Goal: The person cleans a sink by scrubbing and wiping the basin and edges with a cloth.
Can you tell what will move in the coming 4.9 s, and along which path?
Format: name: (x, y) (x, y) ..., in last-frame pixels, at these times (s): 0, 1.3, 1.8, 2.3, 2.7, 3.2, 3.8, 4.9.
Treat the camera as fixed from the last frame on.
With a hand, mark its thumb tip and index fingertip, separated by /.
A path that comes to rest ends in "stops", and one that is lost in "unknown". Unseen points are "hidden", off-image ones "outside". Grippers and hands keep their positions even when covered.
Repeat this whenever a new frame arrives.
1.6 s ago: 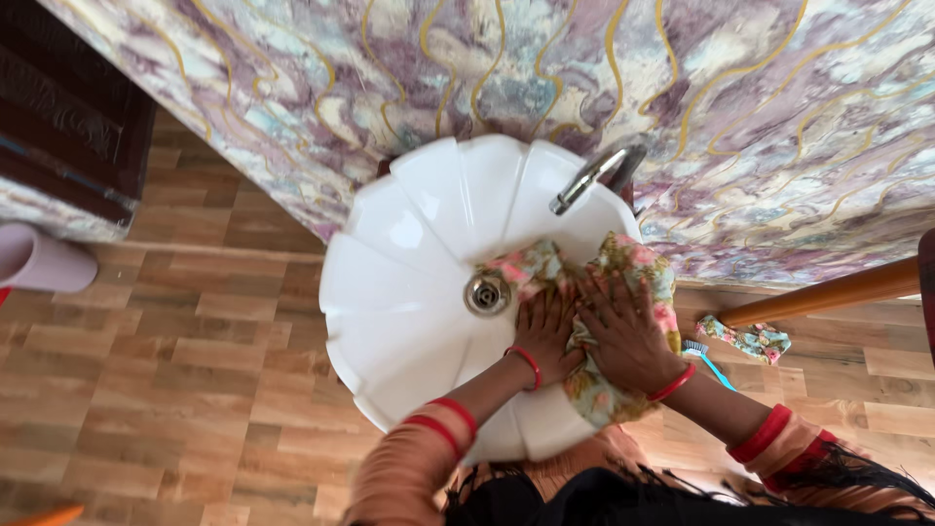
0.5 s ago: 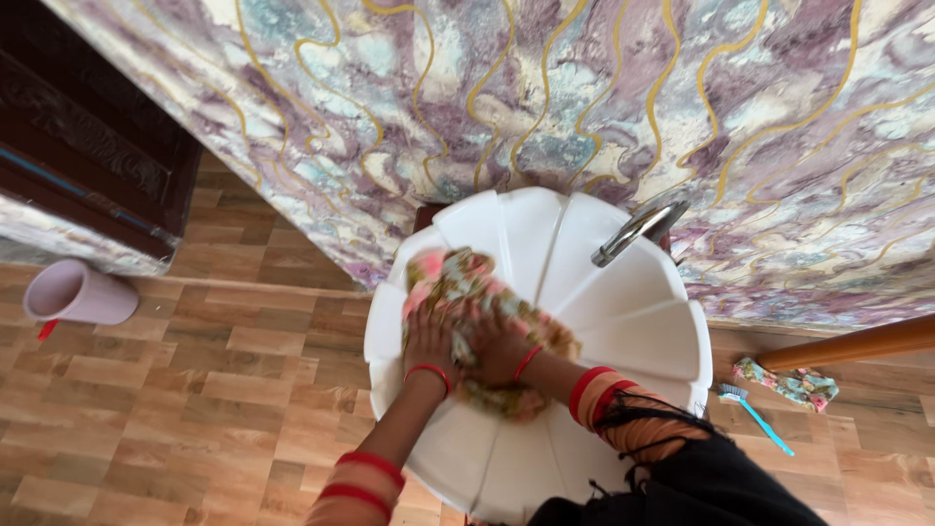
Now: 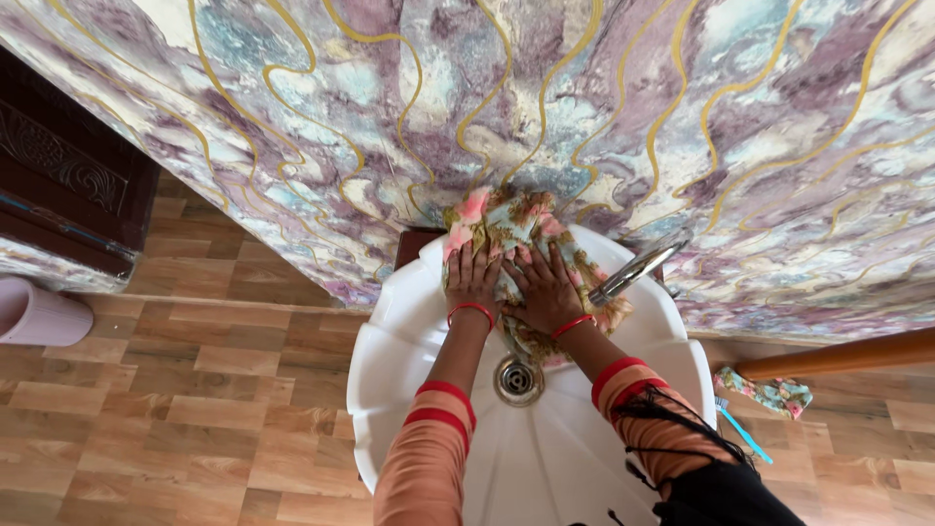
large floral cloth: (526, 263) (606, 306) (524, 425) (464, 298) (457, 339) (545, 448) (629, 363) (489, 387)
left hand: (506, 299)/(496, 253) (591, 347)/(571, 288) (509, 507)/(500, 422) (437, 329)/(435, 277) (434, 388)/(431, 334) (561, 518)/(521, 446) (628, 411)/(590, 363) (498, 443)/(454, 377)
right hand: (501, 310)/(505, 258) (585, 362)/(588, 302) (509, 512)/(508, 436) (436, 352)/(442, 292) (438, 414)/(439, 350) outside/(537, 452) (645, 441)/(610, 368) (497, 471)/(462, 389)

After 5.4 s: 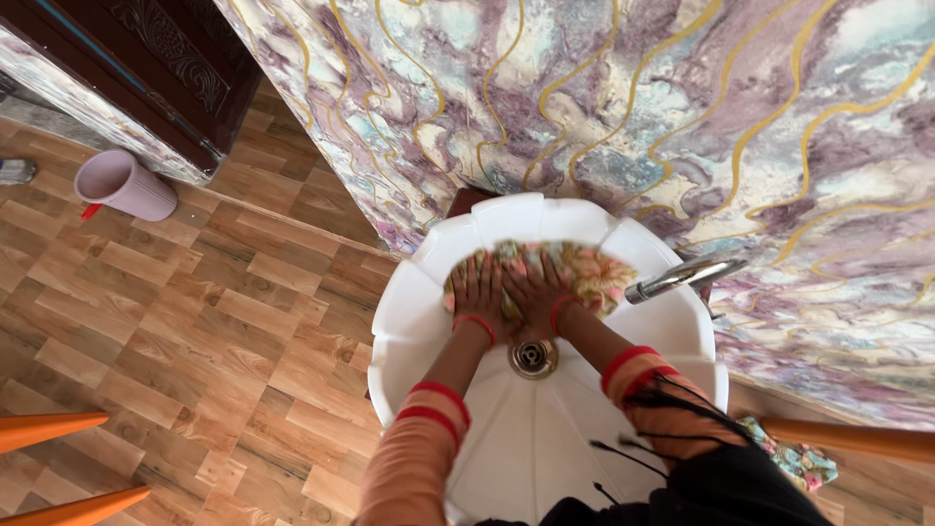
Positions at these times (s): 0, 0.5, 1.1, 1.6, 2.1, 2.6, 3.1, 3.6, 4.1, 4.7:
large floral cloth: (535, 281) (573, 383) (557, 287) (654, 406) (594, 274) (532, 343) (494, 293) (508, 279) (553, 404) (412, 378)
left hand: (520, 324)/(496, 263) (574, 451)/(541, 365) (537, 329)/(531, 268) (631, 459)/(613, 385) (562, 303)/(590, 255) (528, 394)/(500, 320) (497, 334)/(468, 270) (511, 326)/(476, 263) (554, 463)/(516, 381) (436, 414)/(399, 346)
right hand: (511, 340)/(506, 274) (561, 465)/(539, 379) (533, 330)/(534, 276) (635, 471)/(618, 414) (569, 292)/(580, 256) (520, 387)/(503, 342) (481, 324)/(472, 281) (493, 313)/(483, 270) (537, 449)/(517, 393) (408, 427)/(396, 367)

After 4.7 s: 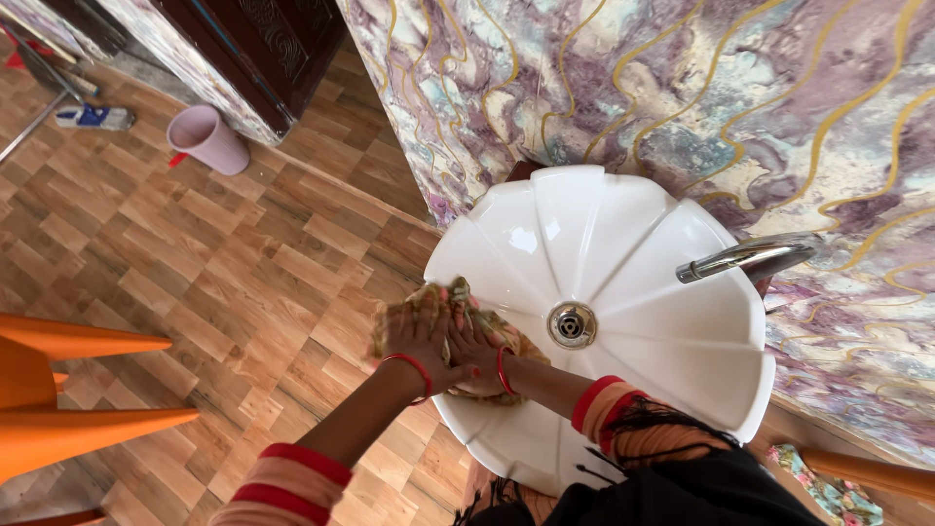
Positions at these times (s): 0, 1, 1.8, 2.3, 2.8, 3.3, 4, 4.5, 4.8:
large floral cloth: (456, 339) (686, 414) (732, 377) (626, 327) (671, 263) (611, 297) (746, 385) (709, 337) (743, 335)
left hand: (476, 375)/(447, 306) (656, 455)/(654, 375) (681, 434)/(687, 340) (593, 353)/(623, 279) (643, 291)/(646, 226) (593, 337)/(580, 271) (698, 443)/(693, 346) (692, 411)/(682, 323) (730, 410)/(702, 344)
right hand: (446, 385)/(440, 328) (639, 451)/(656, 393) (675, 409)/(684, 353) (574, 347)/(608, 304) (634, 277)/(653, 235) (580, 329)/(590, 271) (694, 425)/(701, 349) (694, 383)/(680, 308) (725, 385)/(718, 311)

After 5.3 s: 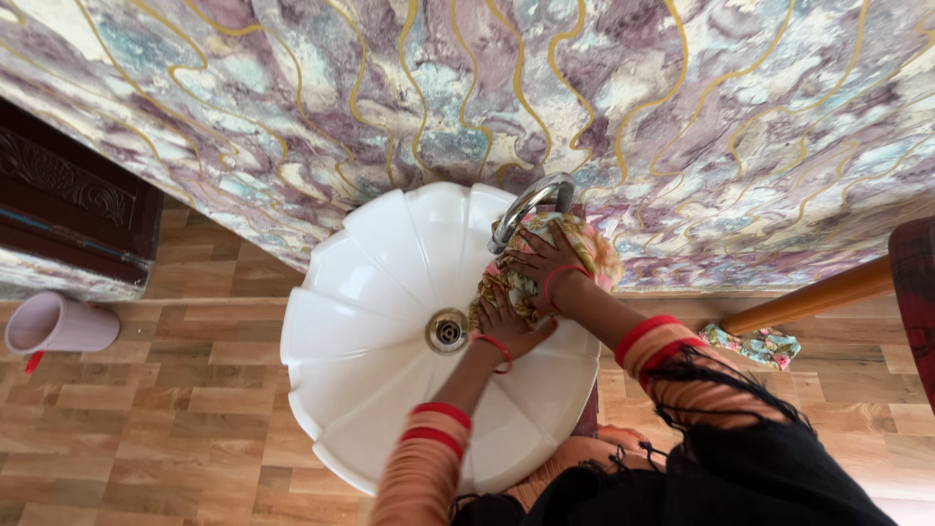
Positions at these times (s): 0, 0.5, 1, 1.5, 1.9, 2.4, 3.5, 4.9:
large floral cloth: (544, 270) (525, 395) (514, 362) (378, 421) (381, 305) (402, 327) (464, 323) (481, 259)
left hand: (556, 329)/(522, 303) (512, 428)/(489, 376) (520, 402)/(480, 358) (392, 442)/(346, 394) (394, 368)/(364, 308) (386, 407)/(382, 336) (445, 406)/(462, 343) (457, 308)/(444, 251)
right hand: (538, 314)/(507, 263) (511, 434)/(497, 384) (520, 415)/(501, 366) (383, 459)/(365, 407) (370, 336)/(363, 285) (388, 362)/(392, 313) (445, 358)/(443, 302) (459, 292)/(468, 243)

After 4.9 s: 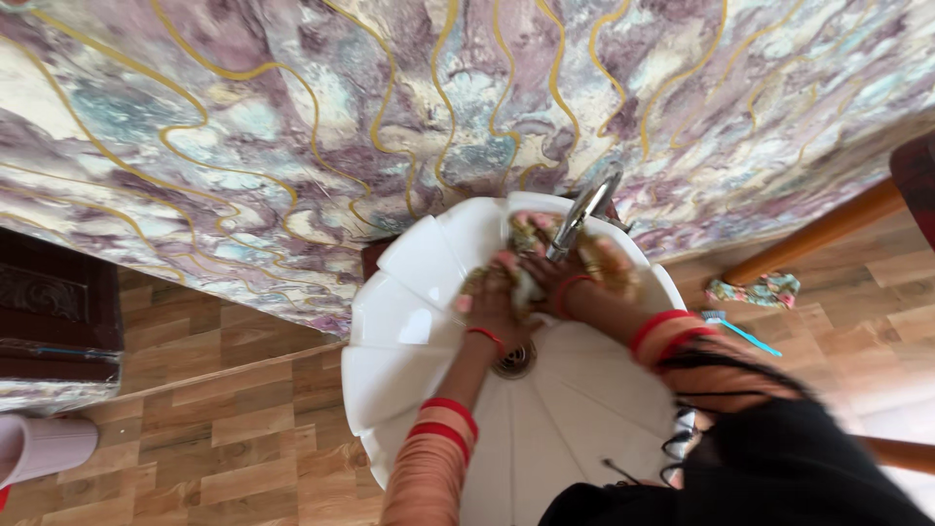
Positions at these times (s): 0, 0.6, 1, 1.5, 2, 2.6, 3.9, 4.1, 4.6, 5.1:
large floral cloth: (545, 272) (456, 422) (597, 383) (513, 274) (473, 364) (544, 375) (474, 261) (461, 281) (594, 381) (533, 255)
left hand: (542, 326)/(505, 274) (454, 430)/(430, 404) (620, 444)/(573, 376) (510, 309)/(481, 266) (477, 396)/(448, 350) (500, 366)/(471, 374) (497, 311)/(455, 270) (468, 318)/(451, 287) (632, 457)/(606, 420) (556, 311)/(532, 288)
right hand: (529, 311)/(521, 261) (464, 489)/(444, 418) (587, 409)/(563, 364) (508, 297)/(496, 263) (489, 421)/(464, 361) (576, 344)/(553, 310) (476, 291)/(463, 250) (473, 308)/(459, 266) (603, 412)/(569, 371) (512, 278)/(504, 233)

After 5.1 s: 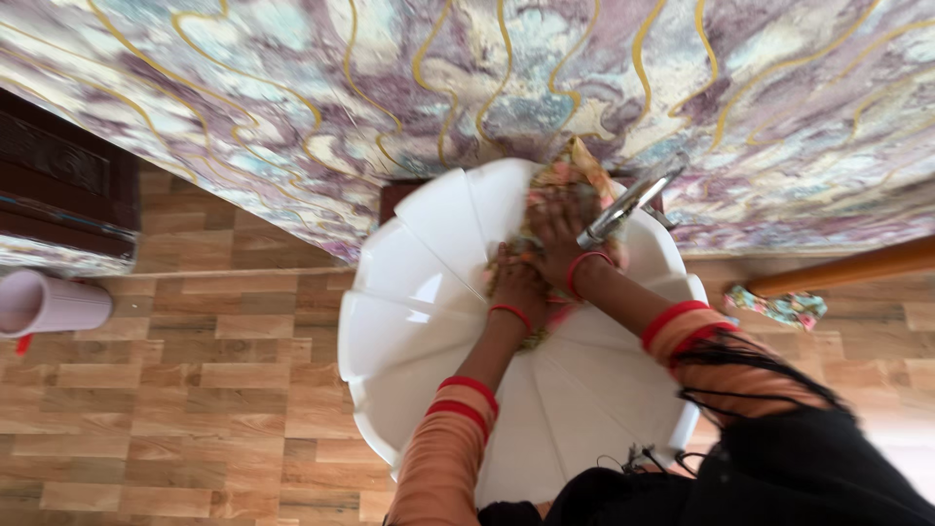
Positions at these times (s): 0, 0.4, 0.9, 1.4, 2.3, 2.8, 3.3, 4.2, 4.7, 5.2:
large floral cloth: (555, 237) (423, 286) (553, 395) (507, 361) (506, 294) (508, 270) (603, 240) (551, 377) (549, 438) (562, 325)
left hand: (564, 302)/(545, 270) (443, 343)/(417, 315) (597, 466)/(568, 435) (556, 428)/(521, 387) (547, 356)/(533, 308) (522, 318)/(506, 280) (603, 300)/(591, 261) (553, 437)/(556, 381) (566, 503)/(562, 436) (592, 383)/(551, 335)
right hand: (526, 257)/(529, 207) (417, 319)/(409, 274) (540, 416)/(520, 356) (486, 374)/(477, 318) (490, 316)/(481, 267) (498, 271)/(498, 225) (584, 257)/(587, 202) (550, 377)/(562, 320) (545, 446)/(547, 382) (553, 344)/(540, 298)

